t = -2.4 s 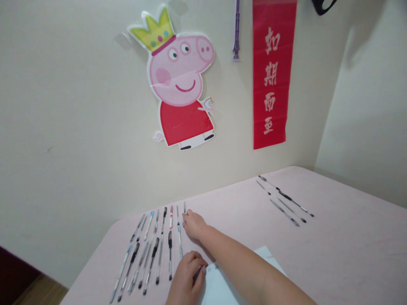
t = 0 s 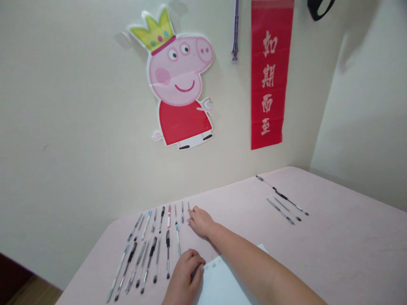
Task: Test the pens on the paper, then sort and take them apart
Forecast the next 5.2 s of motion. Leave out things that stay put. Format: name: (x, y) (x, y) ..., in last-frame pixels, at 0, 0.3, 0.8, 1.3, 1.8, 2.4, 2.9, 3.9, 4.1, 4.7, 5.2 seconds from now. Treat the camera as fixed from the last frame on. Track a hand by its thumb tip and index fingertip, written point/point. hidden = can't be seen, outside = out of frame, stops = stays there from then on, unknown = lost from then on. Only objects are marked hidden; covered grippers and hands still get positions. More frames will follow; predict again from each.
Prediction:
translucent grey pen: (280, 211) (280, 211) (280, 211) (272, 207) (205, 232) (186, 240) stops
grey pen with black end: (287, 209) (287, 209) (287, 209) (287, 209) (287, 209) (287, 209) (247, 222) (197, 238) (193, 237) (195, 241) (195, 241)
left hand: (203, 265)/(208, 268) (201, 263)/(205, 266) (198, 258)/(201, 262) (195, 258)/(198, 262) (189, 255)/(188, 246) (184, 254)/(183, 253) (189, 254)/(187, 249) (192, 260)/(196, 256) (192, 259)/(196, 255) (192, 260)/(194, 252) (192, 260)/(195, 251)
right hand: (189, 221)/(188, 213) (205, 214)/(203, 204) unknown

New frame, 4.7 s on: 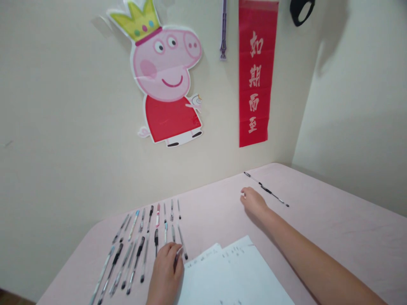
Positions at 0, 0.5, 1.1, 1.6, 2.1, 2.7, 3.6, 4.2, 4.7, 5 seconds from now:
clear pen with black cap and grip: (273, 195) (267, 197) (191, 210) (186, 204) stops
clear pen barrel with black grip: (252, 178) (252, 178) (252, 178) (252, 178) (252, 178) (251, 187) (194, 236) (190, 241) stops
right hand: (243, 196)/(241, 193) (272, 204)/(267, 204) (194, 220)/(192, 218) (184, 214)/(186, 211) (244, 186)/(242, 181) (257, 192)/(254, 194) (198, 250)/(189, 241) (191, 250)/(184, 242) (203, 239)/(195, 237) (207, 236)/(201, 234)

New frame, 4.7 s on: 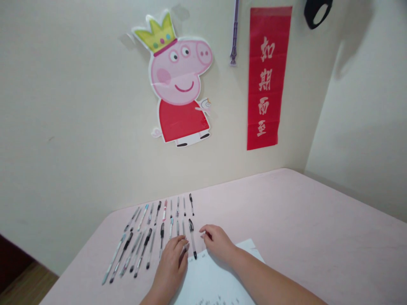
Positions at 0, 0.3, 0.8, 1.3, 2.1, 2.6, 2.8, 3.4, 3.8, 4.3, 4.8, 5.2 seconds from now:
clear pen barrel with black grip: (193, 239) (193, 239) (193, 236) (199, 232) (208, 226) (211, 225) (211, 225) (209, 225) (207, 223) (210, 223) stops
clear pen cap with black clip: hidden hidden hidden hidden hidden hidden hidden (221, 212) (219, 221) stops
left hand: (186, 252)/(190, 244) (188, 251)/(191, 242) (192, 233)/(193, 230) (189, 228)/(193, 221) (209, 227)/(213, 227) (211, 227)/(214, 223) (212, 227)/(214, 224) (209, 226)/(211, 226) (208, 225)/(210, 224) (212, 225)/(213, 226) stops
right hand: (205, 235)/(198, 233) (209, 233)/(203, 230) (214, 229)/(209, 225) (213, 228)/(209, 225) (215, 215)/(214, 222) (215, 215)/(215, 221) (215, 215)/(215, 221) (224, 209)/(222, 213) (220, 221)/(217, 222) (215, 218)/(215, 220) stops

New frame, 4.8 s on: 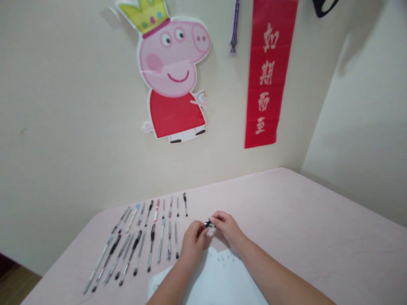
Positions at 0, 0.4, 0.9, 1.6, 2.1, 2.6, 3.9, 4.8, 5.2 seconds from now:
thin pen refill: hidden hidden hidden hidden hidden hidden hidden (212, 217) (230, 203)
right hand: (209, 219)/(211, 223) (209, 219)/(210, 221) (209, 220)/(211, 223) (209, 219)/(212, 222) (210, 220)/(209, 220) (210, 219)/(209, 219) (212, 216)/(211, 215) (213, 214)/(214, 216) (231, 200)/(231, 201)

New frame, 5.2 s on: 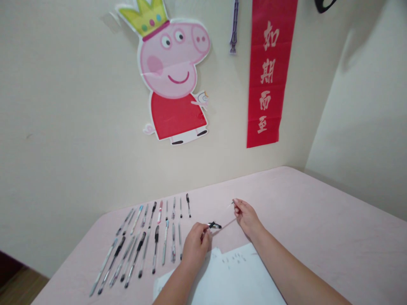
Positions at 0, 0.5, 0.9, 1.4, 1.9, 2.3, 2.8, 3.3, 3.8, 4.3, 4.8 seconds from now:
clear pen barrel with black grip: (210, 225) (204, 223) (209, 235) (211, 237) (209, 237) (208, 235) (208, 236) (208, 236) (207, 229) (207, 229) (206, 223)
thin pen refill: (233, 203) (228, 210) (222, 227) (222, 229) (231, 215) (223, 217) (223, 212) (217, 221) (218, 208) (212, 216) hidden
left hand: (207, 232)/(211, 230) (202, 232)/(209, 224) (212, 232)/(215, 227) (215, 236)/(217, 230) (211, 235)/(214, 230) (211, 235)/(213, 230) (212, 236)/(213, 232) (217, 251)/(211, 226) (215, 245)/(213, 230) (215, 244)/(210, 222) (204, 237)/(205, 231)
right hand: (234, 200)/(234, 202) (226, 205)/(228, 209) (220, 217)/(220, 221) (219, 216)/(218, 220) (226, 205)/(225, 208) (218, 219)/(213, 222) (222, 215)/(217, 212) (227, 225)/(226, 221) (226, 210)/(224, 212) (219, 217)/(217, 220) (209, 233)/(204, 220)

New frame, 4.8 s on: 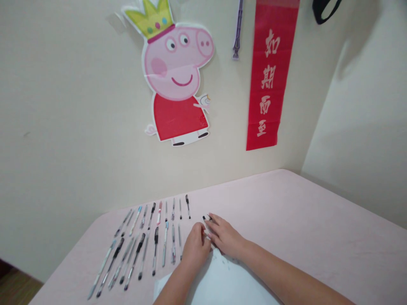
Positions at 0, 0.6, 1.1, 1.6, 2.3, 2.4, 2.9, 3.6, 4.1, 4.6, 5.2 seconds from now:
clear pen with black cap and grip: (188, 207) (188, 207) (188, 207) (188, 207) (188, 207) (188, 207) (188, 207) (188, 207) (188, 205) (190, 207) (205, 223)
clear pen barrel with black grip: (207, 225) (211, 215) (212, 212) (227, 198) (243, 184) (243, 183) (241, 183) (245, 187) stops
left hand: (204, 238)/(206, 232) (199, 238)/(203, 236) (200, 240)/(204, 237) (201, 238)/(204, 237) (202, 237)/(205, 236) (202, 237)/(205, 236) (202, 236)/(206, 236) (202, 236)/(206, 237) (200, 229)/(199, 232) (201, 230)/(201, 233) (199, 233)/(201, 235)
right hand: (210, 235)/(205, 222) (217, 221)/(209, 213) (219, 222)/(209, 216) (231, 206)/(223, 200) (247, 191)/(241, 186) (247, 190)/(240, 185) (247, 190)/(241, 183) (220, 203)/(212, 196) (190, 219)/(185, 212) (194, 225)/(191, 218) (214, 235)/(206, 234)

